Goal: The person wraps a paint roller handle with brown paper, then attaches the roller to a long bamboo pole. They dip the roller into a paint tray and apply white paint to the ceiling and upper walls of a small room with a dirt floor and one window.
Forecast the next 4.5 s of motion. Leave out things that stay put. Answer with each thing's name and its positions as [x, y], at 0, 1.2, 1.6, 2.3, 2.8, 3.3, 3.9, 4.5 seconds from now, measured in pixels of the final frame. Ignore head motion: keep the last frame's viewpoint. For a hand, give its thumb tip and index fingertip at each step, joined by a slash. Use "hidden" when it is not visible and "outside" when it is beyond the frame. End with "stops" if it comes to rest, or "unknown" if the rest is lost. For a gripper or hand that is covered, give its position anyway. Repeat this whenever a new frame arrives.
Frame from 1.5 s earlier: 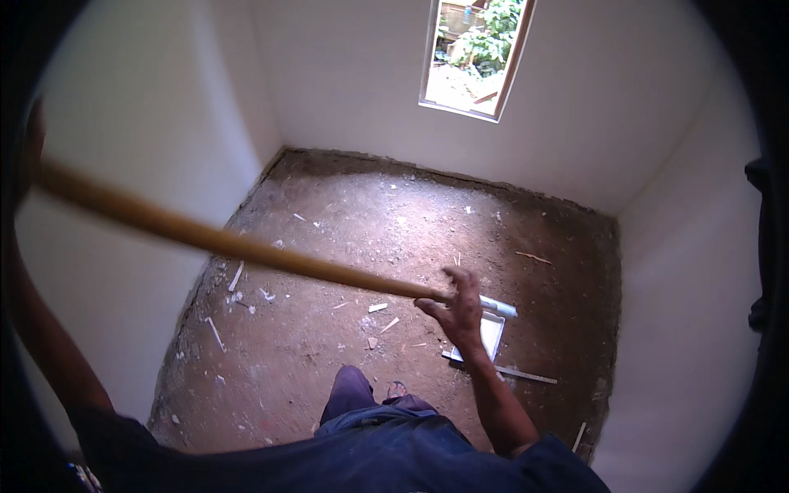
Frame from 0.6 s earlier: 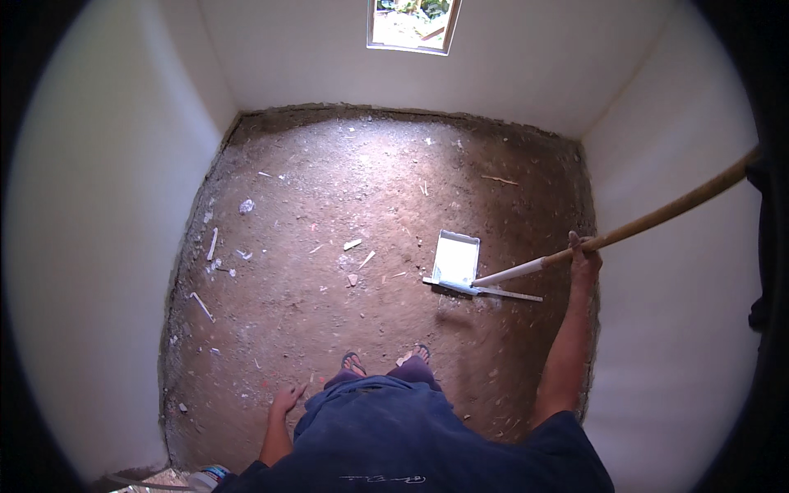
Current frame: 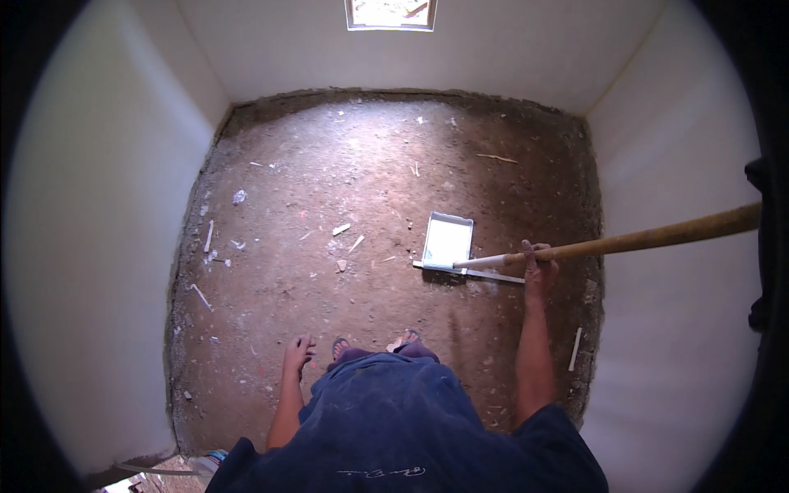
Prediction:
paint roller on long bamboo pole: [592, 248] [538, 356] [536, 363] [542, 355] [548, 343] [539, 360] [535, 360] [537, 354]
left hand: [307, 336]/[310, 340] [324, 335]/[326, 340] [311, 356]/[314, 362] [322, 349]/[326, 353] [321, 355]/[325, 360] [322, 355]/[326, 360] [316, 343]/[320, 348] [321, 339]/[325, 344]
right hand: [526, 243]/[531, 251] [506, 311]/[508, 307] [502, 323]/[504, 319] [506, 311]/[509, 308] [507, 300]/[509, 298] [503, 319]/[505, 318] [502, 317]/[504, 315] [503, 310]/[505, 309]

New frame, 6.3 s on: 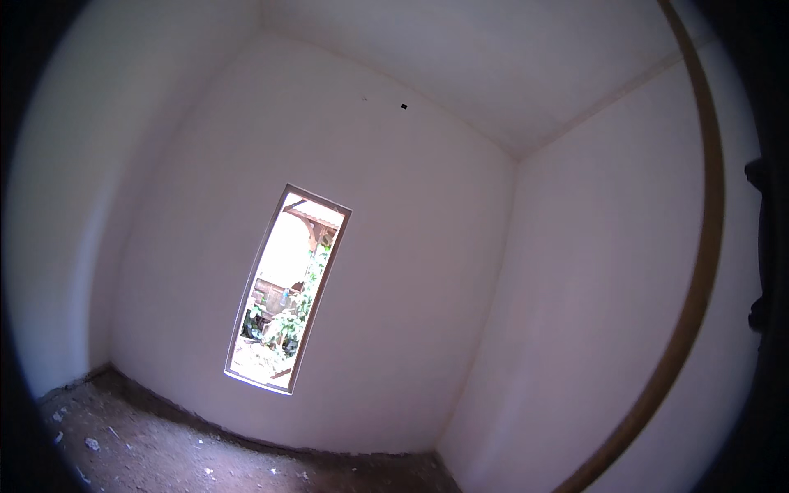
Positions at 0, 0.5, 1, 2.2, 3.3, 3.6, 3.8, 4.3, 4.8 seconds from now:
paint roller on long bamboo pole: [690, 320] [117, 351] outside [433, 383] [467, 289] [449, 285] [459, 281] [476, 273] [475, 269]
left hand: outside [223, 492]/outside unknown
right hand: outside outside outside [425, 404]/[419, 393] [472, 288]/[465, 282] [425, 317]/[432, 309] [440, 301]/[446, 292] [465, 278]/[470, 270] [464, 270]/[468, 263]

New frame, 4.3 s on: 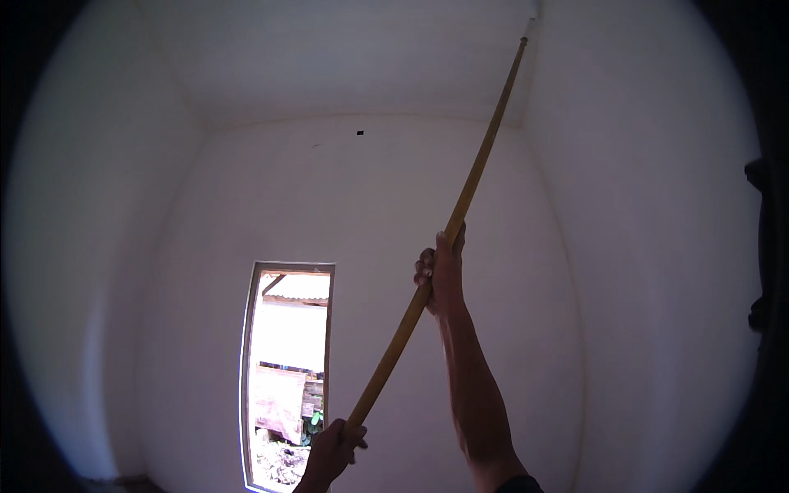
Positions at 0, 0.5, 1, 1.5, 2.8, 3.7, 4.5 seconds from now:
paint roller on long bamboo pole: [459, 217] [460, 216] [455, 224] [459, 224] [444, 233] [436, 218] [385, 214]
left hand: [358, 431]/[352, 438] [370, 403]/[364, 417] [392, 385]/[386, 399] [406, 381]/[400, 394] [379, 385]/[382, 396] [388, 402]/[392, 414] [377, 417]/[382, 429]
right hand: [439, 237]/[456, 225] [443, 232]/[455, 220] [446, 234]/[453, 228] [453, 236]/[459, 230] [428, 234]/[434, 222] [420, 236]/[416, 225] [369, 247]/[367, 231]

